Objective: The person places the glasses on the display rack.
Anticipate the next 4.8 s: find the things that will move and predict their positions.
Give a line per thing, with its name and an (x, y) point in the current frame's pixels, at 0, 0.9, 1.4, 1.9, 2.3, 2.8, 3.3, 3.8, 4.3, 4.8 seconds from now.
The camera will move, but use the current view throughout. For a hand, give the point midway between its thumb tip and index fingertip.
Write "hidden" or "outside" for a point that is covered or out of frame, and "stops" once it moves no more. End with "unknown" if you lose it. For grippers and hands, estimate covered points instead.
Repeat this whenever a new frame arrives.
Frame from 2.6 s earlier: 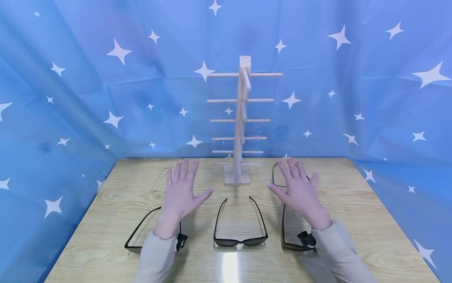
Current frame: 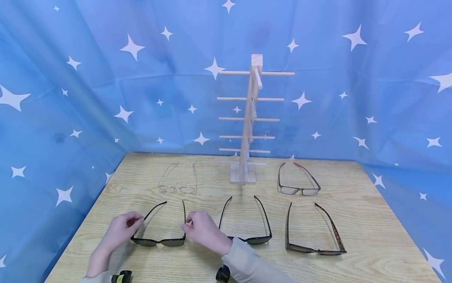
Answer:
black sunglasses: (158, 241) (159, 243) (163, 239) (178, 233) (196, 226) (218, 219) (232, 211) (240, 202) (244, 188) (243, 181)
left hand: (149, 220) (151, 218) (153, 215) (165, 208) (183, 201) (203, 196) (217, 189) (226, 181) (229, 170) (230, 165)
right hand: (190, 225) (188, 222) (192, 216) (207, 208) (224, 203) (245, 198) (260, 193) (267, 185) (270, 173) (268, 168)

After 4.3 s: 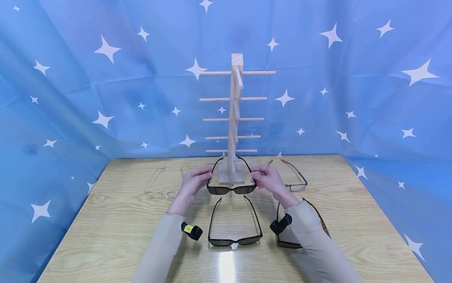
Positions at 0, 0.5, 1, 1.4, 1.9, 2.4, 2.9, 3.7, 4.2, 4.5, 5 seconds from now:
black sunglasses: (232, 189) (231, 182) stops
left hand: (217, 171) (218, 166) (218, 166) (219, 166) (217, 167) (206, 171) (189, 176) (160, 183) stops
right hand: (257, 172) (256, 167) (256, 166) (256, 168) (257, 167) (262, 171) (257, 173) (236, 179) (233, 178) stops

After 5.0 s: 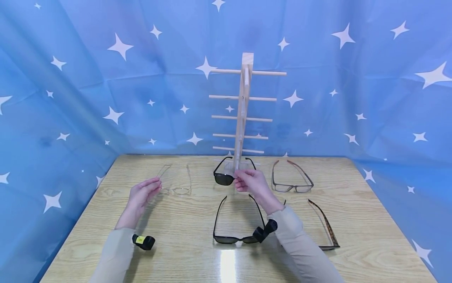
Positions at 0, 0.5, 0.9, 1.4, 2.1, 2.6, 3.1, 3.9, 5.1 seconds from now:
thin gold-frame clear glasses: (172, 190) (172, 190) (172, 190) (172, 190) (172, 190) (172, 190) (171, 191) (166, 195) (176, 207)
left hand: (165, 181) (165, 182) (165, 182) (156, 180) (154, 178) (159, 178) (159, 179) (155, 183) (163, 192)
right hand: (240, 174) (242, 173) (240, 181) (220, 191) (197, 185) (195, 180) (194, 185) (190, 183) (206, 190)

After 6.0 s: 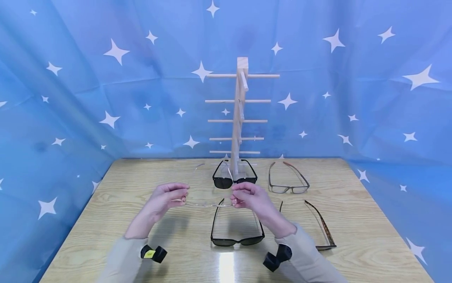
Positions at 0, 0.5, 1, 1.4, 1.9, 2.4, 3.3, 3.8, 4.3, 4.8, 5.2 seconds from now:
thin gold-frame clear glasses: (206, 205) (223, 201) (234, 194) (235, 185) (236, 176) (236, 172) stops
left hand: (193, 190) (208, 187) (217, 180) (221, 173) (221, 165) (221, 162) (221, 163) (220, 163) (213, 175) (212, 193) (212, 208)
right hand: (238, 192) (253, 190) (263, 181) (265, 173) (264, 164) (263, 160) (262, 162) (262, 162) (265, 175) (267, 196) (268, 209)

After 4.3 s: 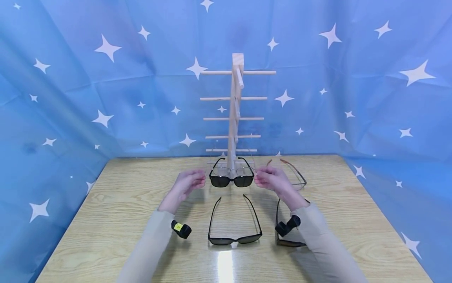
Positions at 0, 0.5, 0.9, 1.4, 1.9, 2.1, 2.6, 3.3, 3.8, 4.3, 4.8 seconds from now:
black sunglasses: (235, 240) (235, 240) (235, 240) (235, 240) (235, 241) (235, 242) (235, 244) (235, 245) (235, 245) (236, 241) (237, 230)
left hand: (210, 173) (209, 192) (209, 208) (212, 221) (215, 225) (216, 225) (216, 227) (214, 227) (213, 226) (213, 223) (213, 211)
right hand: (262, 173) (264, 194) (266, 207) (264, 217) (263, 222) (262, 224) (262, 224) (264, 222) (267, 221) (268, 218) (271, 204)

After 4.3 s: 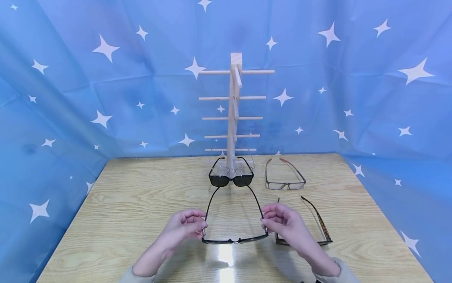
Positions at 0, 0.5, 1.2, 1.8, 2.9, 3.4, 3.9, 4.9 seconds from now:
black sunglasses: (235, 241) (236, 230) (237, 196) (235, 170) (234, 157) stops
left hand: (213, 222) (212, 211) (211, 180) (211, 156) (212, 144) (212, 143) (212, 144) (207, 165)
right hand: (267, 217) (269, 204) (270, 173) (265, 150) (262, 139) (262, 140) (262, 141) (271, 163)

